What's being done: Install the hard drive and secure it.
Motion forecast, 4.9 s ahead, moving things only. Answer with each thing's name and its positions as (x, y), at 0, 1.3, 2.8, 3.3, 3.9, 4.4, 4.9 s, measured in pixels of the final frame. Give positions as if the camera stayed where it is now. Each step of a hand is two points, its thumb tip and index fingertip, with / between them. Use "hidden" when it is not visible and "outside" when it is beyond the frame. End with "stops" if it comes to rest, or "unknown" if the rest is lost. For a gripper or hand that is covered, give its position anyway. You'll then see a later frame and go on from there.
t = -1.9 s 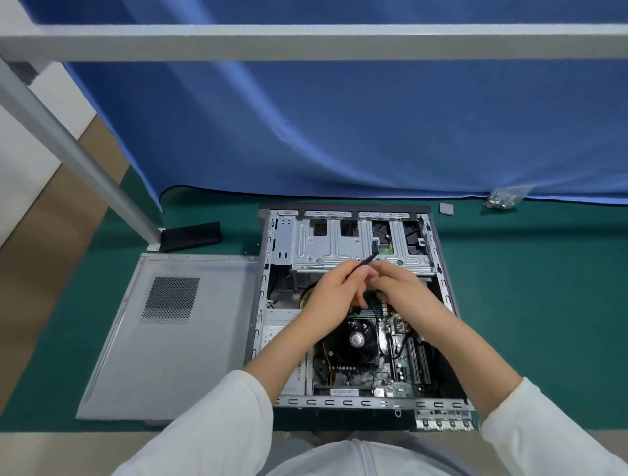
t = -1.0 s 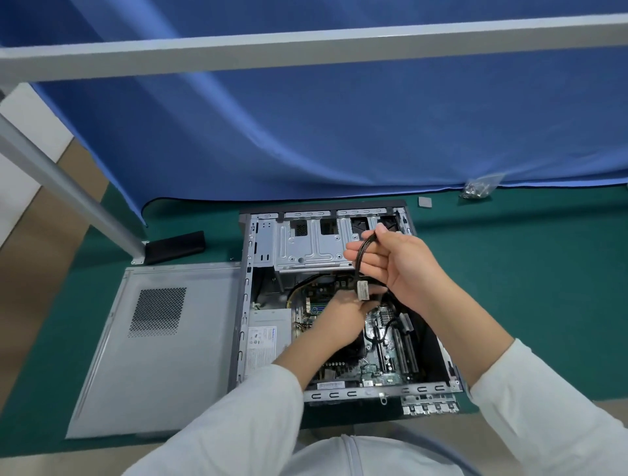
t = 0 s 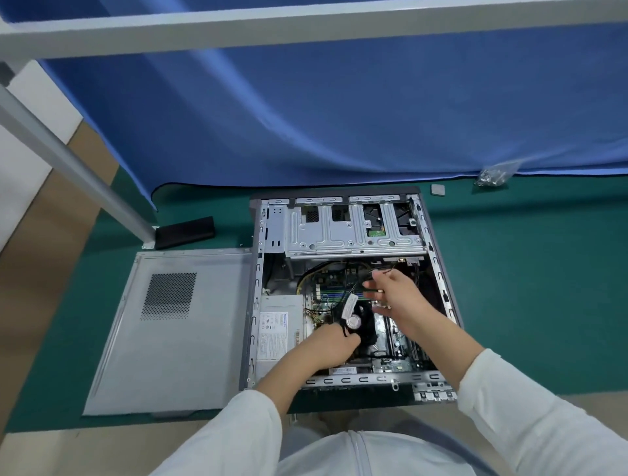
black cable with white label: (353, 292) (334, 293) (358, 291) (338, 280) (333, 278) stops
left hand: (358, 334)/(345, 347) (322, 294)/(321, 291) (349, 282)/(343, 289) (320, 273)/(313, 279) (318, 276)/(319, 286) (320, 275)/(318, 287) (331, 269)/(318, 290)
right hand: (373, 272)/(371, 278) (346, 299)/(343, 287) (357, 291)/(351, 284) (354, 273)/(348, 266) (356, 270)/(349, 261) (355, 271)/(348, 261) (347, 268)/(345, 263)

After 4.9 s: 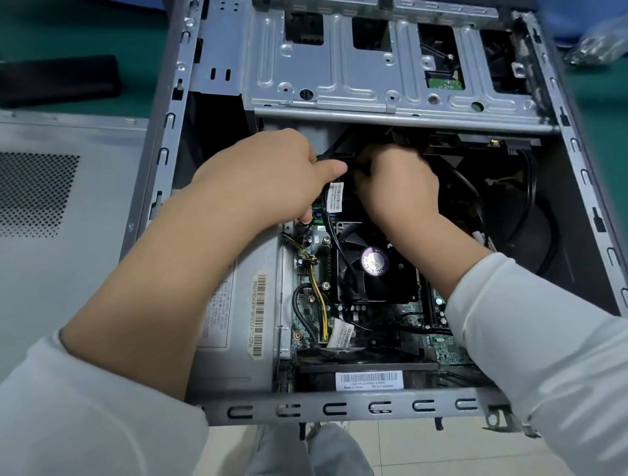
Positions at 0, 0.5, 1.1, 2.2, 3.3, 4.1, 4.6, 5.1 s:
black cable with white label: (334, 182) (331, 179) (330, 174) hidden (328, 213) (306, 202) stops
left hand: (343, 154)/(313, 196) (339, 188)/(311, 202) (326, 178)/(302, 188) (335, 236)/(362, 234) (283, 191)/(308, 185) (150, 125)/(154, 122) (155, 113)/(166, 112) (149, 63)/(148, 65)
right hand: (364, 167)/(359, 160) (368, 169)/(369, 164) (366, 171)/(368, 165) (402, 304)/(417, 281) (397, 178)/(385, 184) (305, 57)/(326, 95) (314, 56)/(331, 93) outside/(346, 32)

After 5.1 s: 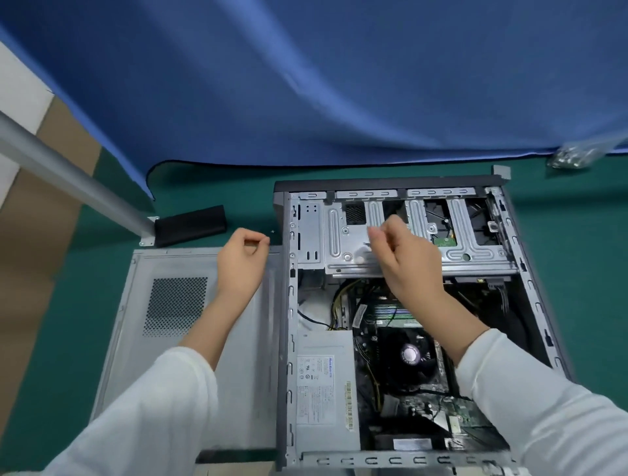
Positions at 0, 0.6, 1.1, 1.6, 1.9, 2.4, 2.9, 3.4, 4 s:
slim silver screwdriver: (367, 249) (520, 371) (571, 465) (512, 429) (515, 433) (526, 454) (577, 459) (580, 463) outside
hinged metal slot retaining bracket: (530, 469) (530, 469) (530, 469) (527, 472) (526, 474) outside outside outside outside
left hand: (263, 238)/(263, 239) (437, 373)/(440, 372) (440, 385)/(437, 375) (437, 383)/(432, 372) (485, 436)/(500, 443) outside outside/(514, 473) outside outside
right hand: (366, 225)/(382, 244) (522, 362)/(499, 348) (530, 469)/(545, 455) (489, 467)/(505, 430) (486, 464)/(511, 436) outside/(527, 465) (596, 462)/(582, 461) (566, 466)/outside outside

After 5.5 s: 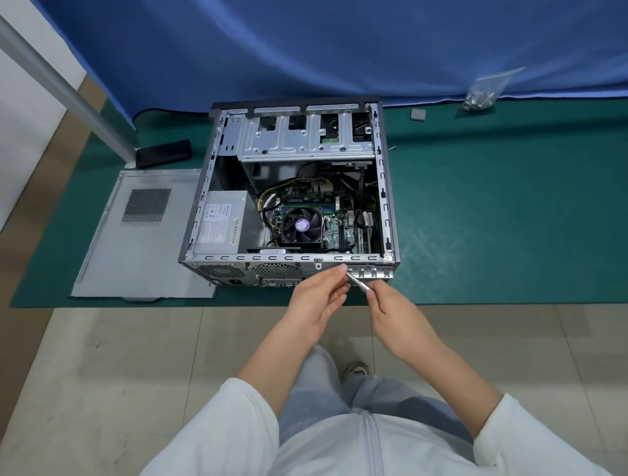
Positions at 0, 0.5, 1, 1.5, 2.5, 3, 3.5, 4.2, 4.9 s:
slim silver screwdriver: (362, 287) (367, 309) (370, 306) (368, 307) (366, 308) (370, 309) stops
left hand: (347, 269)/(348, 269) (369, 268)/(373, 270) (372, 269)/(374, 270) (374, 271)/(378, 272) (378, 275)/(376, 275) (379, 274)/(384, 277) (377, 273)/(377, 275) (374, 269)/(375, 274) (372, 271)/(377, 273)
right hand: (366, 288)/(361, 296) (356, 306)/(359, 311) (351, 304)/(366, 308) (359, 301)/(361, 308) (359, 299)/(359, 303) (367, 296)/(358, 302) (361, 300)/(369, 299) stops

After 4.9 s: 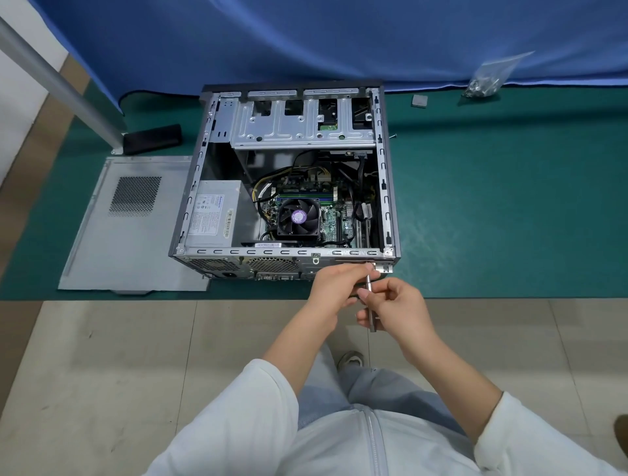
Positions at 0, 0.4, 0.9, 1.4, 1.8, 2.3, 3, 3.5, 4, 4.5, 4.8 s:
slim silver screwdriver: (371, 303) (367, 306) (372, 304) (373, 305) (371, 305) (370, 303) (371, 304) (369, 281) (374, 279) stops
left hand: (372, 266)/(377, 269) (376, 271)/(377, 274) (379, 273)/(381, 277) (377, 272)/(380, 279) (382, 270)/(372, 275) (382, 268)/(372, 270) (374, 270)/(379, 273) (360, 254)/(364, 240) (356, 255)/(375, 242) stops
right hand: (361, 292)/(366, 293) (364, 289)/(355, 297) (365, 293)/(359, 297) (364, 288)/(355, 299) (359, 295)/(365, 297) (357, 299)/(363, 299) (360, 291)/(363, 295) (367, 282)/(357, 291) (372, 278)/(363, 291) (371, 273)/(362, 291) (370, 273)/(361, 292)

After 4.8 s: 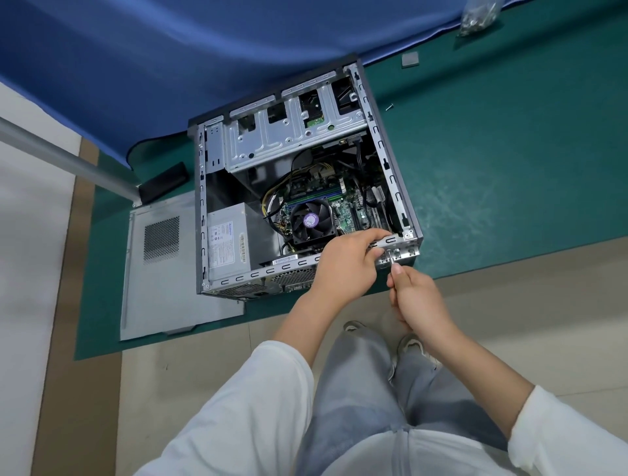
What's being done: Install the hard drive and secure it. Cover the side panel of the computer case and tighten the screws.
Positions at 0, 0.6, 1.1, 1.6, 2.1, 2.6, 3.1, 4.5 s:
slim silver screwdriver: (395, 267) (328, 248) (133, 223) (183, 181) (209, 179) (192, 182) stops
gray vented side panel: (169, 266) (169, 266) (169, 266) (169, 266) (169, 266) (169, 266) (168, 262) (73, 247)
left hand: (376, 246)/(387, 231) (321, 228)/(325, 220) (131, 212)/(143, 213) (186, 183)/(192, 180) (209, 180)/(214, 178) (205, 238)/(206, 233) (200, 313)/(197, 310) (69, 290)/(68, 283)
right hand: (393, 263)/(388, 285) (336, 253)/(319, 246) (163, 209)/(168, 213) (196, 165)/(205, 142) (191, 162)/(203, 144) (192, 185)/(199, 157) (195, 232)/(204, 205) (121, 271)/(142, 250)

